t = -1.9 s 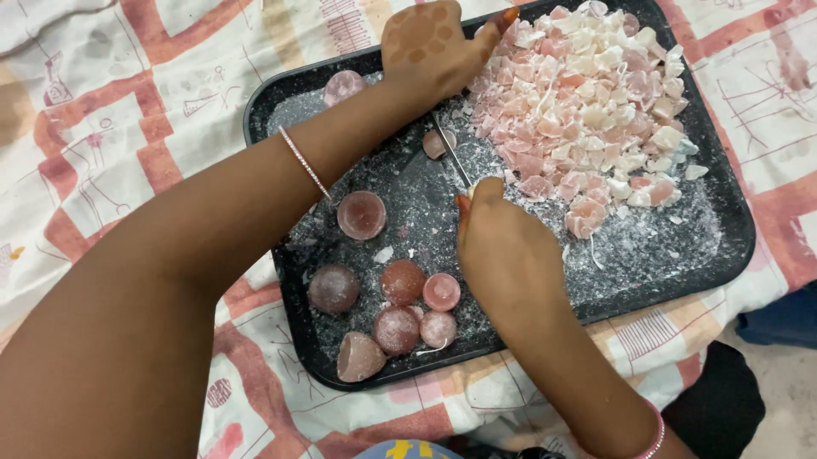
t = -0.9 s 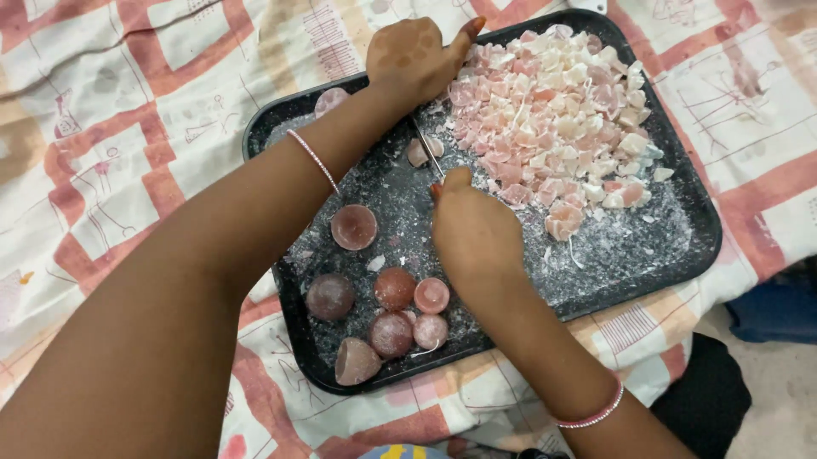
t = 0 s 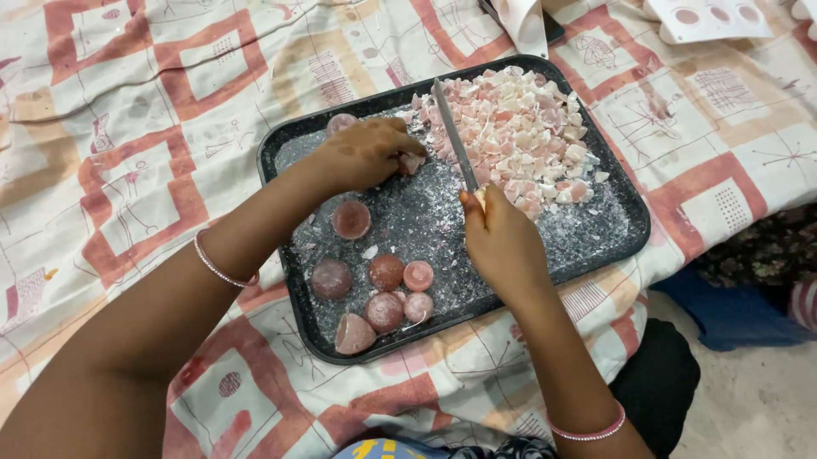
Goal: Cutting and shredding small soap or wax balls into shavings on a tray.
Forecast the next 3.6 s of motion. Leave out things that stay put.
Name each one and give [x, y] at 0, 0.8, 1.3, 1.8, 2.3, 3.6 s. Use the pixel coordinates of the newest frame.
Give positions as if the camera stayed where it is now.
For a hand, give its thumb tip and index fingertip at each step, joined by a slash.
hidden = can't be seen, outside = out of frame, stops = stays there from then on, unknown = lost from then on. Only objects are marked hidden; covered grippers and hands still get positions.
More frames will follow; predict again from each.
knife with cream handle: [465, 166] [441, 194] [446, 192] [441, 192] stops
left hand: [400, 161]/[424, 152] [412, 172]/[414, 167] [418, 181]/[414, 170] [416, 171]/[417, 169] [429, 112]/[404, 96] [429, 34]/[462, 58]
right hand: [465, 194]/[481, 214] [446, 221]/[463, 234] [451, 222]/[467, 234] [445, 223]/[462, 234] stops

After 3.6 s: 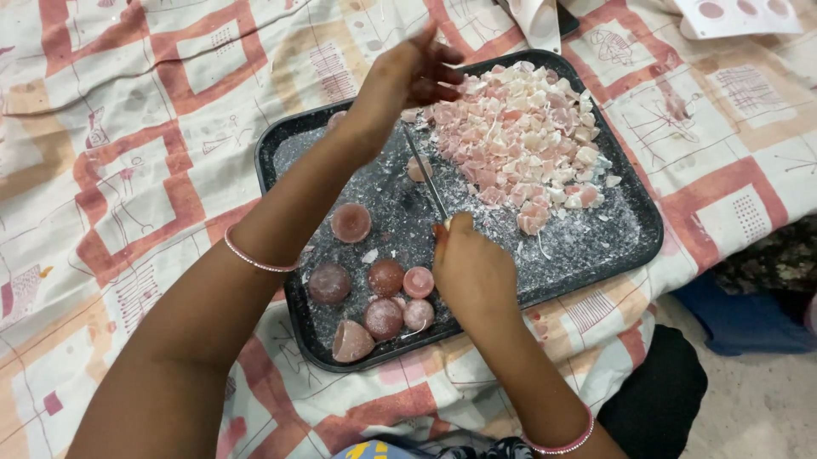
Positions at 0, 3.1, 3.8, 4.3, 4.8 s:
knife with cream handle: [435, 198] [433, 192] [431, 184] [514, 184] [652, 147]
right hand: [441, 227]/[460, 235] [435, 221]/[454, 229] [446, 215]/[460, 217] [538, 207]/[554, 214] [644, 172]/[627, 190]

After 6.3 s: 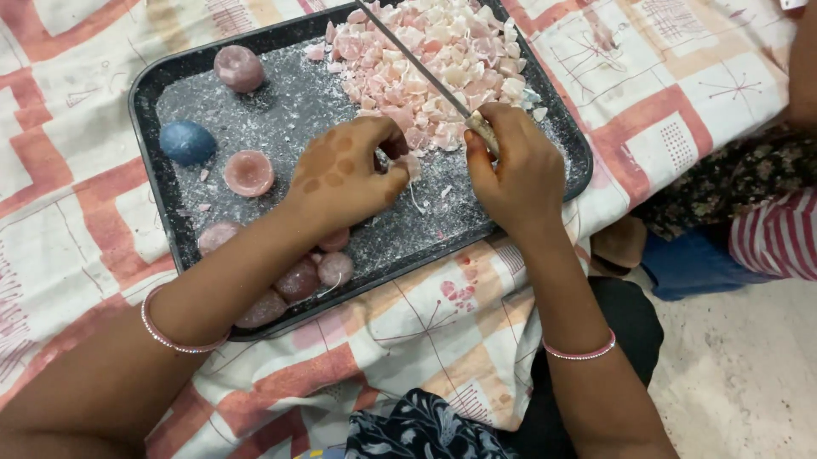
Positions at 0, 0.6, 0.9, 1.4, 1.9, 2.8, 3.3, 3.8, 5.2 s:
knife with cream handle: [451, 99] [456, 95] [453, 99] [452, 101] [460, 82] [444, 97] [456, 101] [448, 105] [395, 133]
pink wax piece with white wick: [407, 167] [410, 161] [404, 154] [397, 166] [405, 175] [407, 150] [385, 140] [374, 139] [381, 142]
left hand: [402, 172]/[397, 152] [416, 177]/[421, 145] [408, 165]/[407, 146] [404, 180]/[410, 145] [408, 184]/[407, 163] [409, 165]/[393, 134] [393, 152]/[373, 147] [384, 151]/[365, 122] [386, 145]/[370, 133]
right hand: [473, 134]/[483, 112] [477, 133]/[491, 117] [475, 137]/[490, 120] [473, 138]/[489, 121] [476, 123]/[495, 108] [463, 140]/[469, 133] [462, 129]/[460, 132] [459, 138]/[454, 137] [419, 181]/[425, 149]

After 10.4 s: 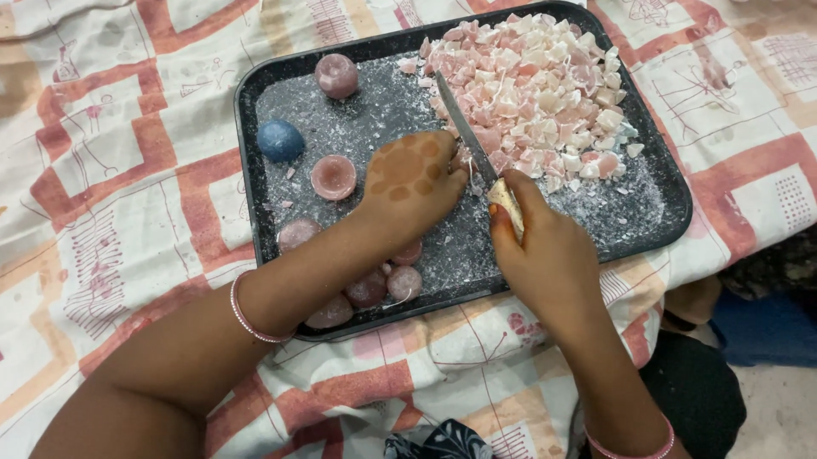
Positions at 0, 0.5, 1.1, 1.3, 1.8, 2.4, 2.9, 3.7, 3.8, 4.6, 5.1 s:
knife with cream handle: [479, 156] [480, 155] [487, 156] [489, 153] [490, 151] [487, 153] [490, 156] [508, 130] stops
pink wax piece with white wick: [462, 158] [462, 156] [462, 150] [462, 147] [463, 142] [468, 153] [466, 153] [484, 177] [485, 178] [507, 169] [405, 134]
left hand: [464, 170]/[448, 167] [464, 164]/[448, 163] [475, 165]/[477, 141] [474, 154]/[470, 140] [477, 141]/[474, 127] [453, 145]/[455, 131] [449, 144]/[452, 132] [467, 166]/[496, 136] [469, 165]/[492, 133] [481, 177]/[481, 150] [400, 130]/[390, 122]
right hand: [496, 210]/[506, 175] [498, 207]/[509, 174] [499, 204]/[501, 177] [499, 201]/[502, 173] [501, 198]/[502, 171] [498, 201]/[499, 179] [502, 201]/[507, 177] [475, 197]/[492, 149] [478, 197]/[496, 151] [515, 187]/[523, 141] [521, 180]/[545, 152]

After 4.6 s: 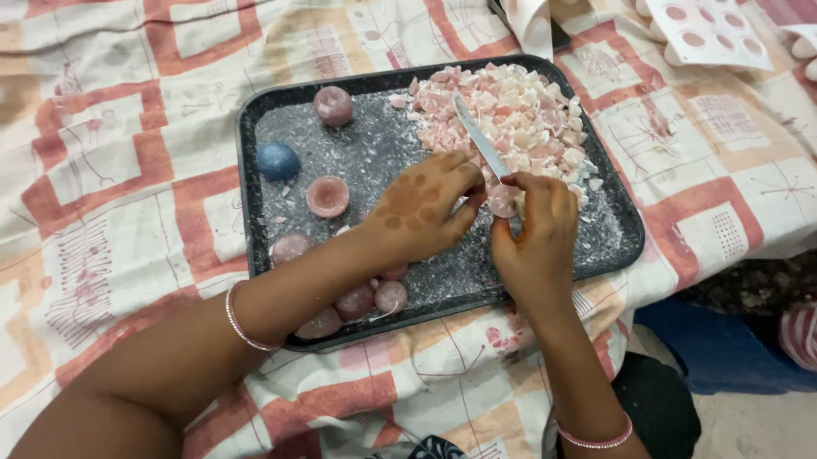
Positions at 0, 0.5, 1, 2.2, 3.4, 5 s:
knife with cream handle: [495, 163] [492, 167] [478, 172] [432, 198] [421, 218] hidden
pink wax piece with white wick: [498, 199] [407, 163] [399, 168] [387, 175] [394, 180] [398, 171]
left hand: [475, 205]/[477, 181] [402, 159]/[393, 151] [391, 182]/[389, 161] [385, 194]/[371, 178] [395, 193]/[384, 182] [394, 189]/[388, 169]
right hand: [503, 214]/[512, 176] [507, 209]/[528, 185] [489, 217]/[500, 207] [434, 247]/[460, 226] [419, 266]/[429, 213] unknown

